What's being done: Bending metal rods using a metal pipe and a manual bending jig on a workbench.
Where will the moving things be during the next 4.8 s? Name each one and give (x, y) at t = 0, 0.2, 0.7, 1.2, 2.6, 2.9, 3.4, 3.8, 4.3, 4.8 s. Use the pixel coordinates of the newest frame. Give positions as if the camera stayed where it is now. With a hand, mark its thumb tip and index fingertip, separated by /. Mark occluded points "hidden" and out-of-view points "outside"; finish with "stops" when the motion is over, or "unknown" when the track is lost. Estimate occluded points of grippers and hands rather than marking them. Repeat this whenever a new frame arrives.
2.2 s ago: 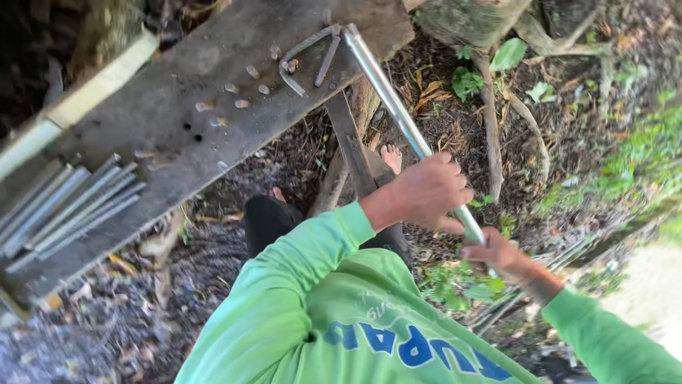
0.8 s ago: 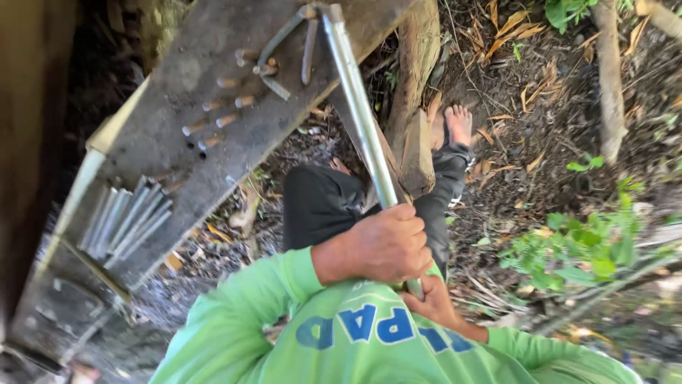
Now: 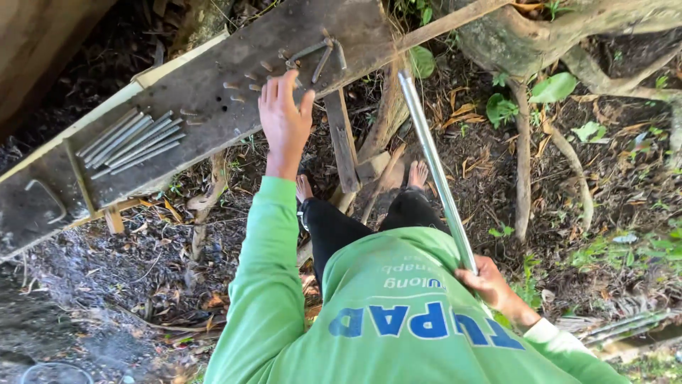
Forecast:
shiny metal pipe: (439, 176) (411, 159) (406, 96) (342, 152) (362, 139) (358, 140) (360, 145) (362, 155) (359, 158) (283, 161)
short steel rebar rod: (308, 50) (296, 64) (273, 71) (266, 102) stops
left hand: (310, 92)/(297, 75) (366, 136)/(364, 125) (313, 75)/(310, 81) (373, 183)/(377, 176) (386, 159)/(377, 162) (384, 153)/(377, 158) (381, 154)/(377, 158) (384, 163)/(382, 168) (380, 159)/(377, 168) (294, 192)/(274, 185)
right hand: (457, 274)/(464, 279) (439, 260)/(444, 265) (428, 218)/(431, 221) (424, 239)/(430, 241) (395, 197)/(398, 195) (395, 196)/(396, 195) (398, 207)/(405, 204) (408, 219)/(415, 212) (402, 227)/(412, 225) (349, 243)/(355, 243)

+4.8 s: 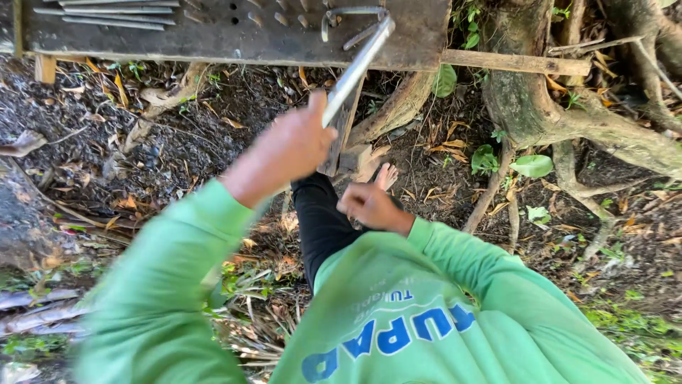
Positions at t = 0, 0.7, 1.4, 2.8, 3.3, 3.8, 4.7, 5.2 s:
shiny metal pipe: (341, 91) (276, 91) (226, 146) hidden outside (228, 194) (279, 206) (308, 200)
short steel rebar rod: (356, 11) (312, 8) outside hidden hidden hidden hidden hidden
short steel rebar rod: (18, 27) (18, 27) (18, 27) (18, 27) (18, 27) (18, 27) (50, 47) outside
left hand: (332, 127)/(316, 108) (277, 140)/(265, 114) (238, 168)/(239, 170) (268, 191)/(269, 196) outside (248, 213)/(251, 216) (293, 222)/(291, 225) (318, 223)/(313, 223)
right hand: (339, 204)/(344, 207) outside outside outside unknown

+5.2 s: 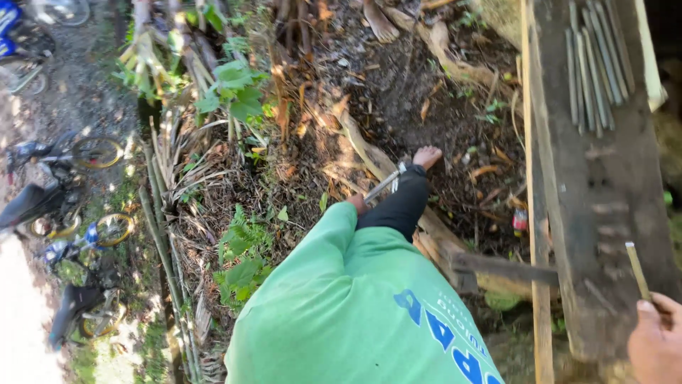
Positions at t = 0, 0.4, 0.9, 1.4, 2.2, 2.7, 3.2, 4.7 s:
shiny metal pipe: (382, 186) (375, 182) (377, 181) (367, 191) (405, 168) (433, 191) (546, 223) (552, 361)
short steel rebar rod: (639, 275) (603, 349) (608, 257) (610, 254) (591, 244) (595, 238) stops
left hand: (365, 202)/(360, 195) (353, 197)/(353, 193) (354, 202)/(351, 198) (352, 211)/(346, 203) (384, 197)/(382, 190) (407, 215)/(402, 207) (505, 249)/(515, 230) (601, 226)/(610, 223)
right hand: (643, 297)/(646, 295) (600, 374)/(608, 371) (615, 282)/(624, 282) (609, 272)/(627, 276) (594, 299)/(600, 295) (599, 293)/(603, 291) (594, 291)/(598, 288) outside

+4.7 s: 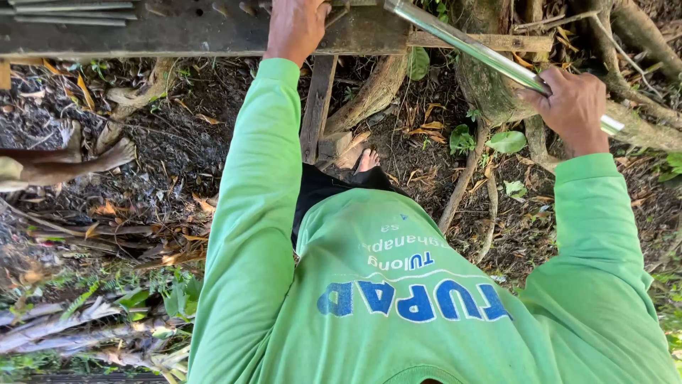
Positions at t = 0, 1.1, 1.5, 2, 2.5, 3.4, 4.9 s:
shiny metal pipe: (501, 64) (490, 25) (491, 30) (499, 24) (495, 31) (521, 15) (494, 82)
short steel rebar rod: (346, 3) outside outside outside outside outside outside
left hand: (327, 6)/outside (331, 3)/outside outside stops
right hand: (523, 94)/(548, 97) (511, 50)/(528, 35) (506, 46)/(523, 44) (511, 41)/(524, 33) (503, 46)/(516, 32) (561, 120)/(572, 115) (488, 182)/(500, 177)

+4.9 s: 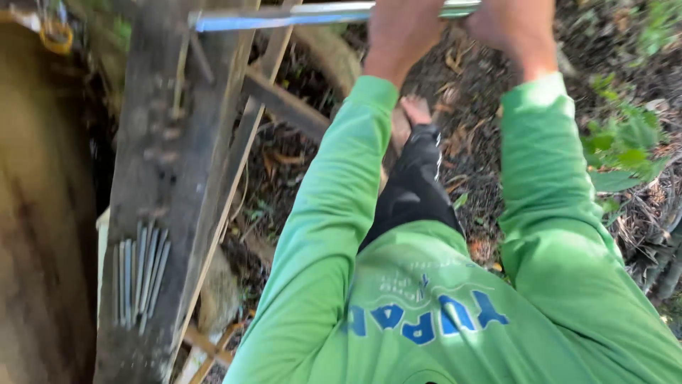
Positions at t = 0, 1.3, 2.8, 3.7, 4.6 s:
shiny metal pipe: (336, 14) (345, 76) (370, 76) (392, 50) (465, 2)
left hand: (441, 15)/(435, 5) (423, 96)/(413, 93) (461, 123)/(453, 127) (517, 132)/(505, 136) unknown
right hand: (457, 30)/(456, 13) (430, 111)/(445, 103) (465, 157)/(475, 159) (506, 183)/(487, 167) (536, 96)/(551, 96)

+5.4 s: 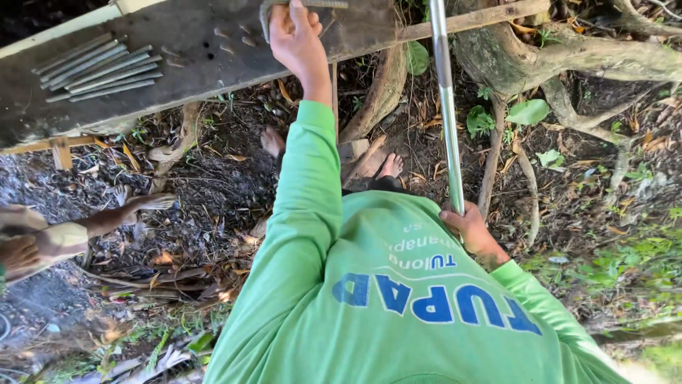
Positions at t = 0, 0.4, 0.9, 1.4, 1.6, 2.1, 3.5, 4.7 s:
shiny metal pipe: (448, 112) (433, 109) (452, 106) (463, 99) (456, 107) (445, 106) (240, 89) (250, 110)
short steel rebar rod: (304, 4) (307, 24) (295, 40) (311, 6) outside (294, 31) (299, 17) (299, 27)
left hand: (295, 3)/outside (300, 29)/(297, 32) (280, 47)/(267, 42) (288, 16)/(284, 21) outside/(301, 2) (271, 47)/(270, 53) (259, 153)/(236, 135) (267, 167)/(254, 149)
right hand: (441, 217)/(449, 221) (437, 209)/(447, 213) (440, 206)/(448, 212) (447, 212)/(457, 218) (446, 212)/(455, 218) (442, 208)/(452, 212) (327, 20)/(335, 11) (338, 20)/(340, 17)

